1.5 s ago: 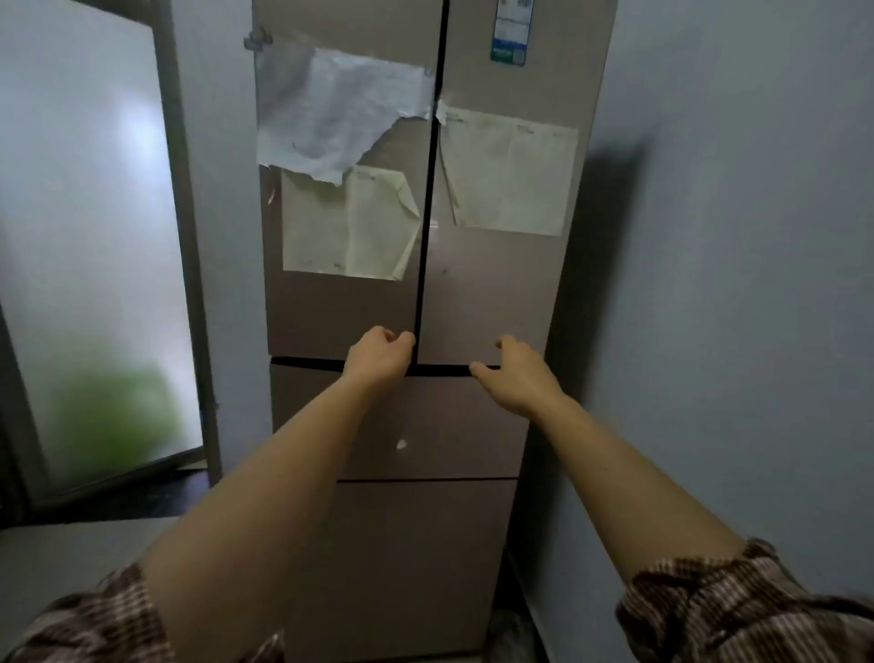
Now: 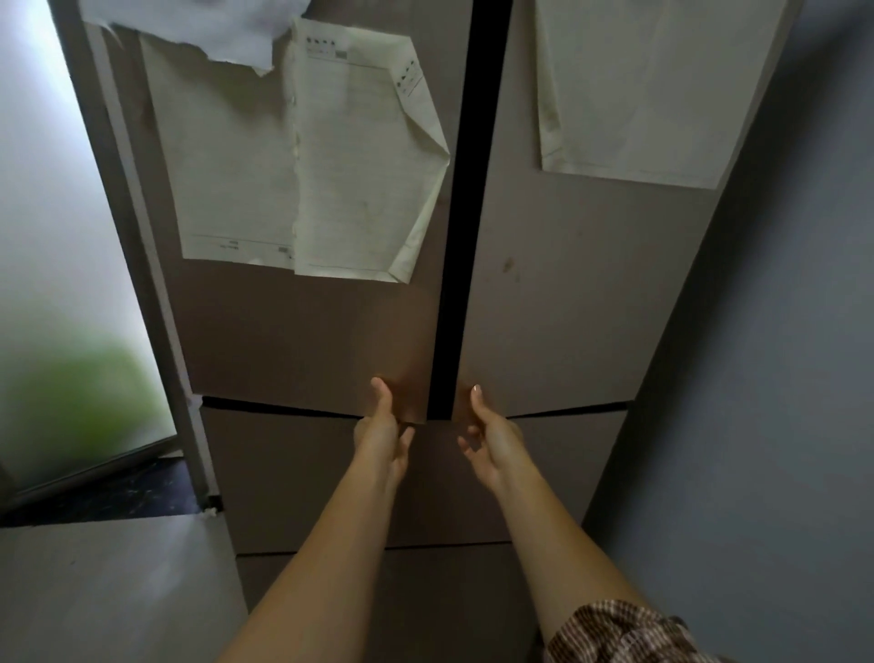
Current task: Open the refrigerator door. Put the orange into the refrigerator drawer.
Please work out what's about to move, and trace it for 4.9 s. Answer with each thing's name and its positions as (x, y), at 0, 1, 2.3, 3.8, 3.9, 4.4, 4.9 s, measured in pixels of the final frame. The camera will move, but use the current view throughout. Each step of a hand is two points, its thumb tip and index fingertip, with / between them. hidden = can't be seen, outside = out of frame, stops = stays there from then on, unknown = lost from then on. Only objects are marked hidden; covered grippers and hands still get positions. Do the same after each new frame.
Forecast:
left refrigerator door: (300, 219) (120, 219) outside stops
right refrigerator door: (601, 219) outside outside stops
left hand: (379, 375)/(391, 398) (432, 569)/(375, 477) outside unknown
right hand: (467, 389)/(464, 403) (636, 536)/(750, 500) (347, 656)/(407, 501) unknown

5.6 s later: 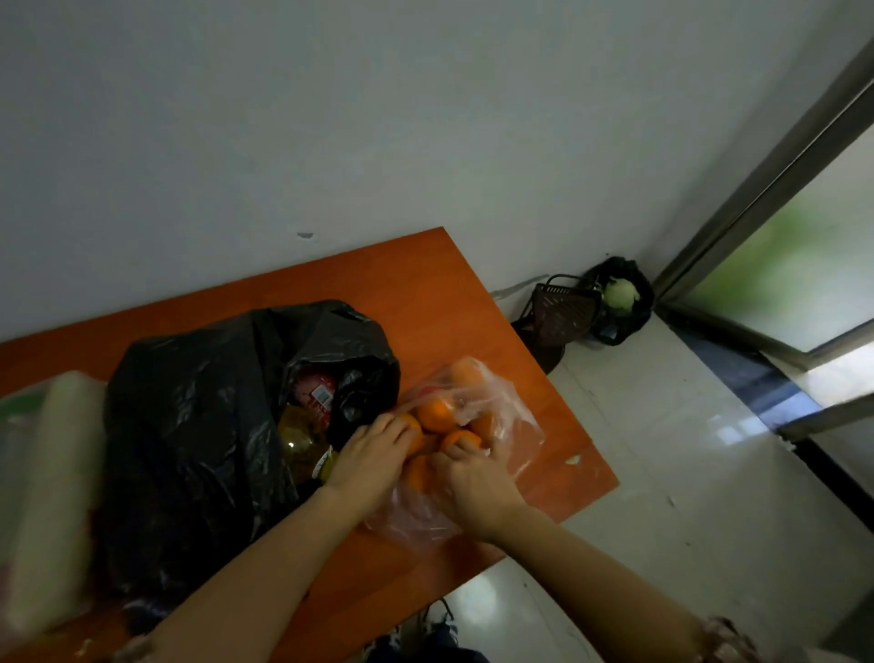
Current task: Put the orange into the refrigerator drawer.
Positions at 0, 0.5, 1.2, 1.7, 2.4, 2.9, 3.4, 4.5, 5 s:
orange: (407, 433) (402, 435) (576, 401) outside hidden hidden hidden hidden hidden
orange: (421, 474) (413, 478) (653, 458) outside hidden hidden hidden hidden hidden
left hand: (391, 483)/(410, 442) (391, 455)/(406, 409) (610, 434)/(557, 372) outside unknown
right hand: (432, 481)/(430, 464) (405, 491)/(415, 450) (646, 482)/(669, 432) outside unknown

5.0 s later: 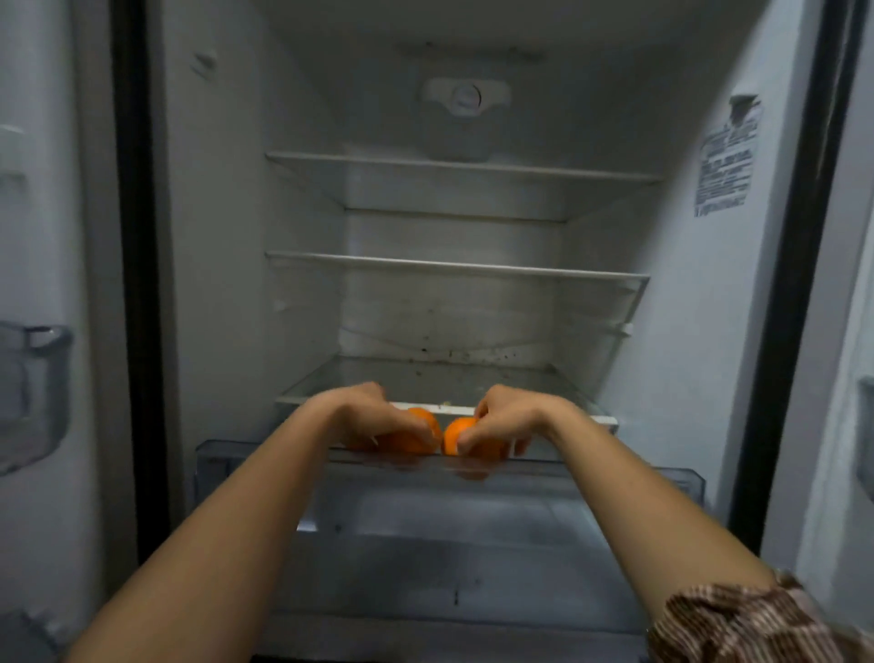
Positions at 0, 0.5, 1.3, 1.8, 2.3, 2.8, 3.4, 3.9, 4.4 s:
orange: (414, 432) (384, 527) (384, 543) stops
orange: (467, 439) (444, 529) (445, 544) stops
left hand: (437, 435)/(392, 448) (381, 508)/(385, 501) (342, 449)/(344, 437) unknown
right hand: (455, 448)/(475, 446) (446, 500)/(454, 504) (423, 466)/(432, 441) unknown

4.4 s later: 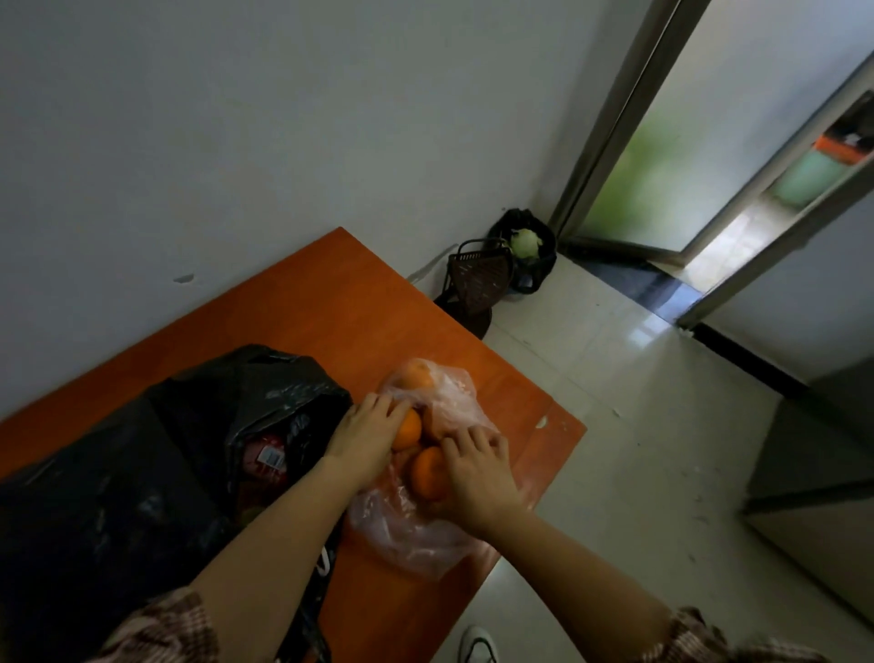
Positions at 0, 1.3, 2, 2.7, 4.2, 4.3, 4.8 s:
orange: (404, 428) (656, 370) outside hidden outside stops
orange: (430, 473) (763, 436) outside hidden outside outside outside
left hand: (390, 442)/(411, 390) (704, 407)/(664, 333) outside unknown
right hand: (428, 503)/(441, 434) (767, 481)/(810, 418) unknown

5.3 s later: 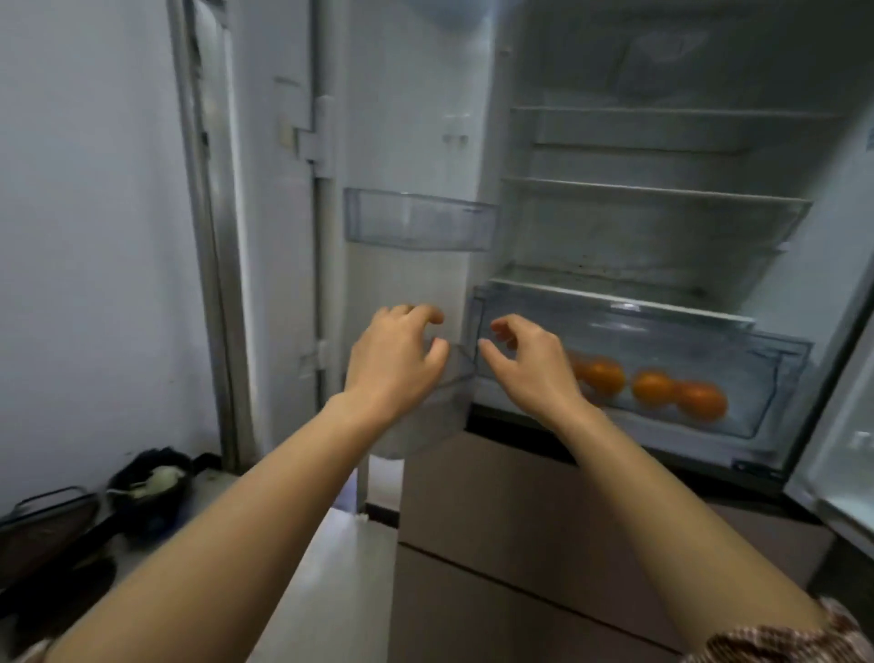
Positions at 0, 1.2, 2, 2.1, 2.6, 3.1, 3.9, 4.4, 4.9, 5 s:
yellowish orange: outside outside outside outside outside outside outside outside (217, 442) (321, 421)
orange: hidden hidden outside outside outside outside outside outside (282, 507) (393, 464)
left hand: (437, 334)/(437, 313) outside outside outside outside outside outside outside (186, 507)/(216, 395) (300, 480)/(321, 377)
right hand: (480, 338)/(488, 328) outside outside outside outside outside outside outside (232, 561)/(315, 446) (346, 510)/(418, 403)

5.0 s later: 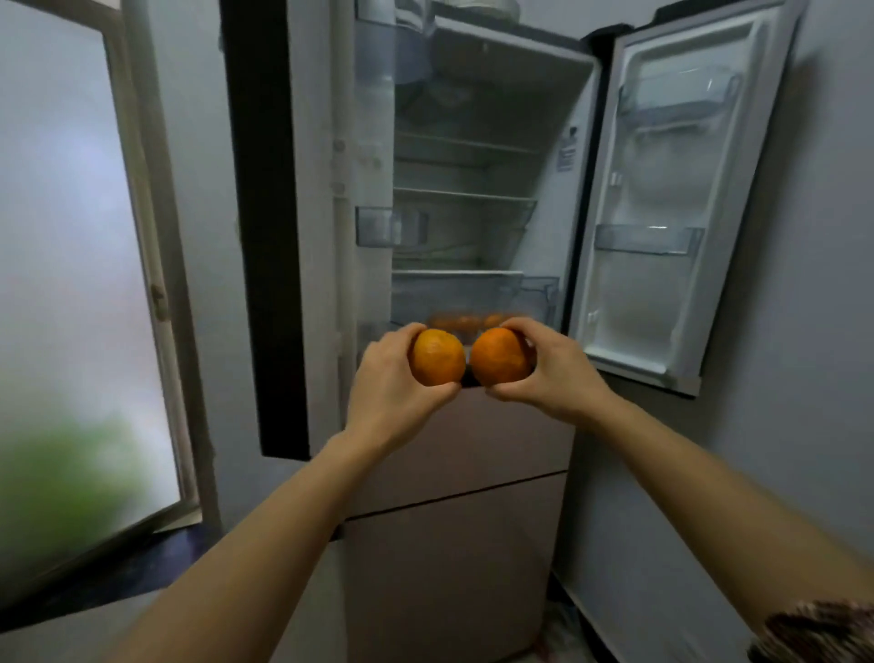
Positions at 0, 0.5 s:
yellowish orange: (437, 357) (475, 279)
orange: (500, 357) (523, 280)
left hand: (459, 384)/(431, 330) (493, 292)/(469, 269)
right hand: (484, 390)/(496, 325) (515, 300)/(524, 260)

